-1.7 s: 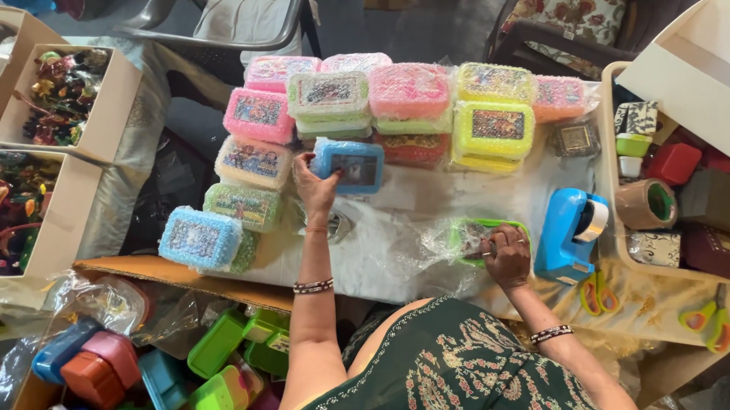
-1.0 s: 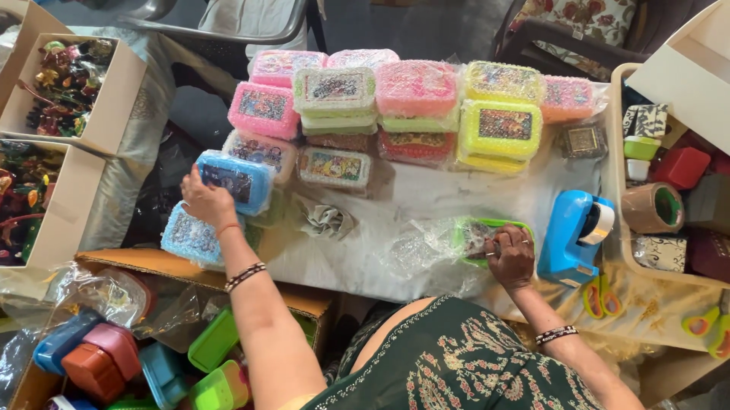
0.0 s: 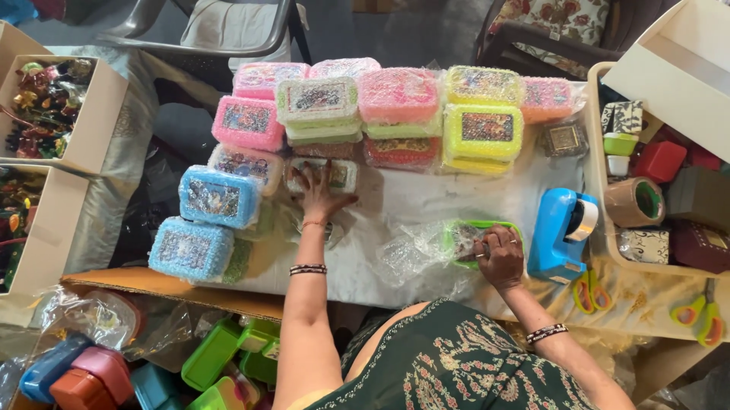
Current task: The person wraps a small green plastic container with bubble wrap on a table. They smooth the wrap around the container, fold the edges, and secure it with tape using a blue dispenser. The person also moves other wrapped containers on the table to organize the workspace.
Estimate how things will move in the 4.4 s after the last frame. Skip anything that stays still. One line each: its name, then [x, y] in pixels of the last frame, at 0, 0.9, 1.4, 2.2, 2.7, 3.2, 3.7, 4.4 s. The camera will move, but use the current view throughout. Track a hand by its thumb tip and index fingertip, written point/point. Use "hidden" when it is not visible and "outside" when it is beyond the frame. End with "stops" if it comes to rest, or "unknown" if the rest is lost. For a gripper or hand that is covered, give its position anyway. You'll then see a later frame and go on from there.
white bubble-wrapped container: [322, 175] [324, 179] [307, 163] [231, 145] [235, 153] stops
left hand: [357, 200]/[328, 159] [350, 194]/[303, 195] [325, 188]/[283, 191] [288, 158]/[250, 133] [344, 115]/[302, 100] [400, 117]/[359, 95] [398, 126]/[394, 67] [400, 128]/[379, 70]

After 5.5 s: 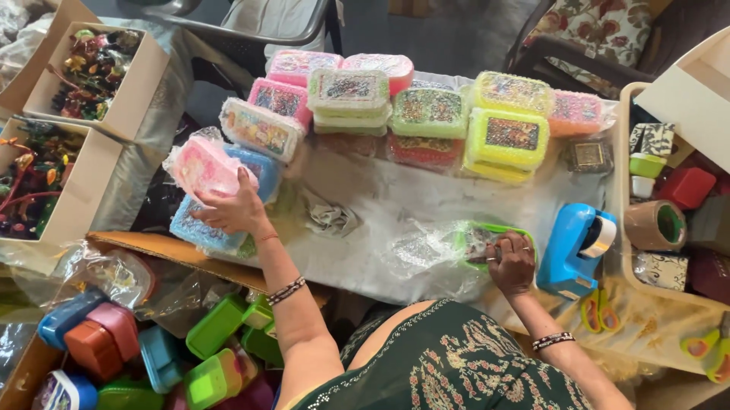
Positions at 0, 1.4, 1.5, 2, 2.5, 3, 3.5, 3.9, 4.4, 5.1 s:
pink bubble-wrapped container: [208, 169] [213, 190] stops
bright yellow bubble-wrapped container: [506, 137] [511, 139] [515, 141] [318, 91] [239, 125] stops
yellow bubble-wrapped container: [497, 172] [497, 172] [497, 172] [497, 172] [497, 172] [497, 172] [510, 151] [520, 165] [442, 86] [275, 80]
left hand: [241, 169]/[194, 193] [500, 152]/[458, 137] [506, 155]/[460, 138] [341, 121]/[336, 114] [249, 131]/[291, 116] [468, 171]/[462, 171] [475, 160]/[467, 168] [497, 182]/[492, 184] [407, 125]/[419, 120] [288, 72]/[323, 65]

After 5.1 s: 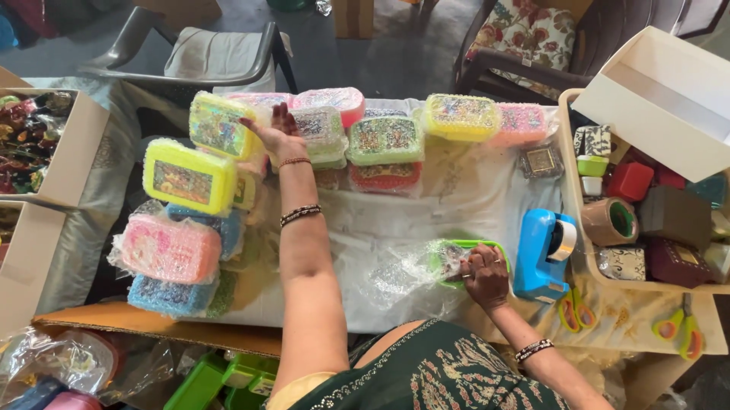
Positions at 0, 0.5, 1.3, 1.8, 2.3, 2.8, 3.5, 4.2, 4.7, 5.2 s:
small green plastic container with cartoon lid: [468, 263] [473, 259] [475, 263] [472, 264] [476, 266] [476, 269] [485, 269] stops
clear bubble wrap sheet: [408, 272] [408, 272] [408, 272] [408, 272] [408, 272] [437, 276] [424, 238] [459, 250] [407, 273] [375, 256]
left hand: [238, 116]/[273, 104] [380, 153]/[385, 152] [395, 171]/[381, 127] [414, 237]/[412, 215] [341, 246]/[326, 233] [439, 294]/[439, 255] [404, 258]/[399, 245] [425, 266]/[428, 260] [348, 245]/[355, 242] [420, 285]/[416, 275]
right hand: [463, 259]/[470, 257] [465, 258]/[473, 256] [465, 259]/[473, 260] [464, 260]/[472, 259] [468, 263]/[475, 262] [468, 262]/[475, 260] [482, 251]/[473, 250] [486, 266]/[482, 248] [498, 243]/[492, 237] [477, 264]/[474, 261]

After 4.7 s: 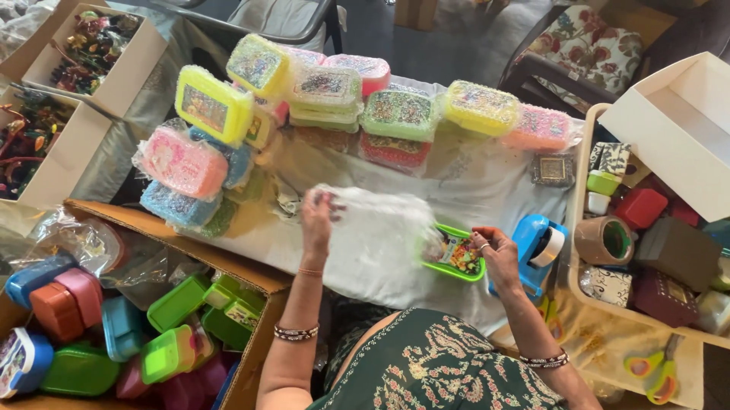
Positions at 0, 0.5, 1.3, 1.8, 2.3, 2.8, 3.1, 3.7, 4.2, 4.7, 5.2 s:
small green plastic container with cartoon lid: [453, 252] [453, 252] [453, 252] [453, 252] [453, 252] [453, 252] [451, 245] [485, 206] stops
clear bubble wrap sheet: [374, 233] [356, 218] [377, 230] [370, 247] [368, 254] [366, 248] [366, 245] [367, 245] [380, 247] [398, 243] [400, 243]
left hand: [326, 193]/[333, 192] [392, 257]/[391, 247] [402, 262]/[405, 255] [330, 211]/[331, 200] [392, 250]/[379, 228] [402, 262]/[397, 246] [398, 276]/[388, 241] [401, 276]/[390, 238] [391, 255]/[382, 225] [398, 258]/[393, 228] [387, 245]/[381, 220]
right hand: [477, 234]/[474, 228] [450, 248]/[449, 246] [411, 263]/[411, 250] [430, 244]/[423, 250] [434, 237]/[432, 235] [427, 242]/[431, 237] [435, 275]/[437, 227] [443, 230]/[460, 197] [431, 268]/[419, 263] [414, 265]/[407, 252] [419, 275]/[421, 256]

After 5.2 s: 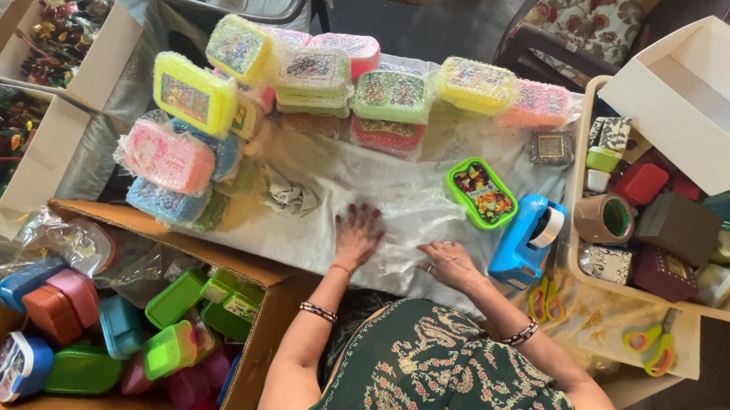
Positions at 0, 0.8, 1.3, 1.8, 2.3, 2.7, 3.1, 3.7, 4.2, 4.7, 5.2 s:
small green plastic container with cartoon lid: [481, 194] [481, 194] [481, 194] [479, 192] [473, 201] [416, 209] [443, 202] [413, 217] [424, 210] stops
clear bubble wrap sheet: [397, 233] [392, 219] [399, 223] [400, 227] [400, 227] [400, 227] [408, 236] [417, 234] [418, 227] stops
left hand: [383, 236]/[377, 210] [409, 258]/[400, 221] [410, 260]/[402, 223] [410, 261]/[402, 224] [409, 261]/[401, 225] [411, 263]/[400, 226] [422, 289]/[424, 256] [422, 273]/[425, 266] [409, 282]/[410, 262] [376, 201]/[376, 181] [362, 213]/[360, 210]
right hand: [418, 266]/[419, 246] [400, 257]/[392, 233] [450, 248]/[453, 231] [476, 195]/[503, 168] [471, 204]/[492, 187] [423, 223]/[436, 197] [443, 210]/[455, 188] [423, 228]/[424, 208] [421, 263]/[423, 253] [426, 281]/[426, 271] [467, 258]/[462, 259]

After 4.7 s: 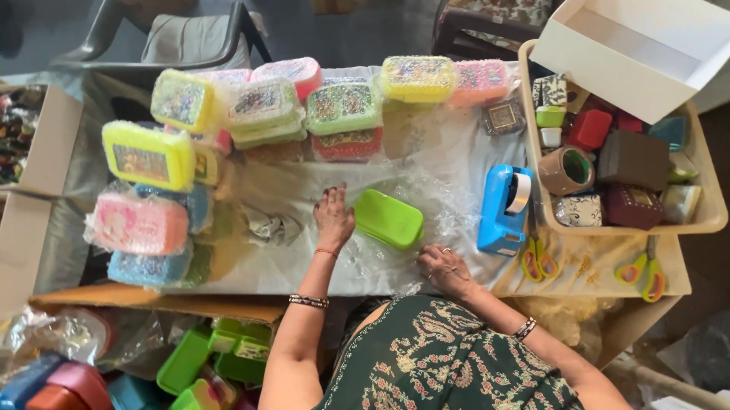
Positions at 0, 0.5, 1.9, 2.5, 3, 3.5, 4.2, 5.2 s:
small green plastic container with cartoon lid: [388, 219] [388, 219] [388, 219] [388, 219] [388, 219] [398, 203] stops
clear bubble wrap sheet: [401, 228] [399, 224] [408, 212] [410, 201] [408, 200] [406, 200] [407, 192] [405, 194]
left hand: [354, 210]/[348, 190] [343, 225]/[341, 222] [388, 285]/[395, 262] [394, 230]/[389, 229] [397, 210]/[391, 206] [359, 217]/[370, 204] [411, 229]/[416, 204] [408, 224]/[416, 203]
right hand: [422, 272]/[419, 263] [454, 239]/[450, 241] [412, 253]/[416, 241] [426, 240]/[428, 239] [398, 244]/[400, 214] [420, 233]/[422, 210] [428, 237]/[422, 206] [430, 225]/[431, 216]

